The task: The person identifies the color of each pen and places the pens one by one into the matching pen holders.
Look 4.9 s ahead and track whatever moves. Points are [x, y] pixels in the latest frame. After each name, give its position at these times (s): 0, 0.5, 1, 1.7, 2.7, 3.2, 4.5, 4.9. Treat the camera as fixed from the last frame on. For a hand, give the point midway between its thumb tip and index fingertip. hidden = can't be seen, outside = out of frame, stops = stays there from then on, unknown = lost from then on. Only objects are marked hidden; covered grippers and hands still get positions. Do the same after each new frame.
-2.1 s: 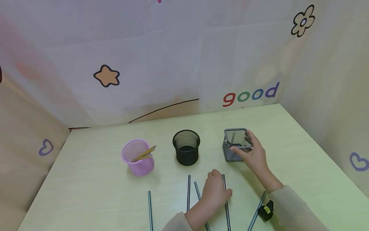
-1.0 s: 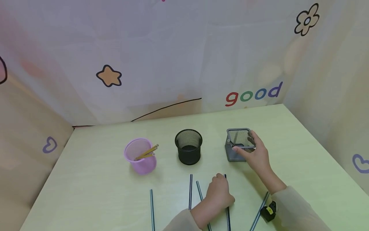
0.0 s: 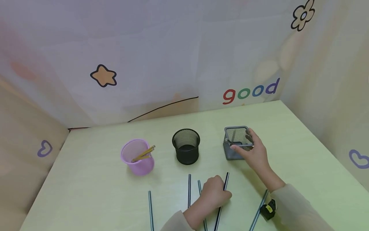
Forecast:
black pencil: [221, 203] [222, 201] [222, 198] [223, 197] [222, 182] [215, 166] [209, 139] [213, 137]
left hand: [223, 188] [225, 185] [225, 181] [226, 180] [220, 169] [213, 159] [207, 139] [211, 138]

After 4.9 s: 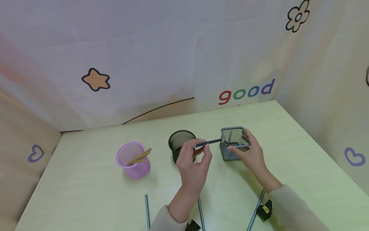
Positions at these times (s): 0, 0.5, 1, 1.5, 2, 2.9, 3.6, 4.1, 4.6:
black pencil: [209, 142] [216, 146] [219, 145] [223, 145] [224, 145] [229, 145] stops
left hand: [207, 142] [212, 146] [215, 146] [217, 145] [218, 145] [223, 144] [225, 146] [224, 148] [216, 149]

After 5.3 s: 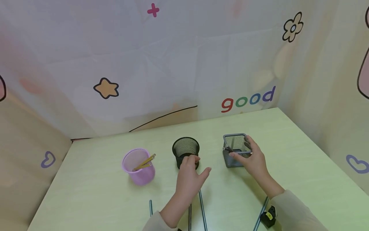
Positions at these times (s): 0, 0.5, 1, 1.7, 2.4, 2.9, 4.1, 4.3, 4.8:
black pencil: [190, 215] [190, 215] [190, 215] [190, 210] [188, 209] [186, 209] [189, 206] [191, 205] [194, 204]
left hand: [205, 161] [195, 171] [193, 178] [192, 187] [192, 187] [192, 188] [194, 184] [196, 183] [198, 181]

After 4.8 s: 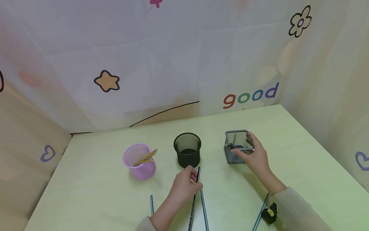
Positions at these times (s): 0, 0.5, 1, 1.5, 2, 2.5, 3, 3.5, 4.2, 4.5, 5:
black pencil: [194, 200] [196, 198] [198, 197] [196, 191] [191, 179] [188, 173] [185, 164] [186, 154] [191, 144] [196, 140] [203, 132]
left hand: [198, 177] [201, 174] [203, 172] [200, 167] [194, 162] [188, 158] [182, 153] [181, 147] [185, 140] [187, 134] [195, 128]

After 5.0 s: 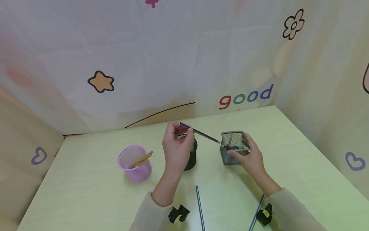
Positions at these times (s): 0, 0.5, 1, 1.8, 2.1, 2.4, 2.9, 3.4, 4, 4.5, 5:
black pencil: [199, 133] [210, 134] [217, 137] [224, 143] [226, 144] [227, 145] stops
left hand: [191, 128] [202, 128] [207, 129] [218, 138] [219, 139] [221, 140] [221, 141] [222, 142] [222, 143] [214, 142] [202, 141]

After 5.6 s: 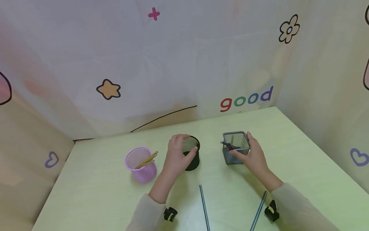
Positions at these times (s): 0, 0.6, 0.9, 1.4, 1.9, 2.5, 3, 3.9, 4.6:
left hand: [195, 141] [189, 140] [188, 141] [188, 144] stops
right hand: [238, 140] [244, 151] [249, 161] [253, 186] [256, 203] [258, 202] [259, 203] [256, 200] [257, 196]

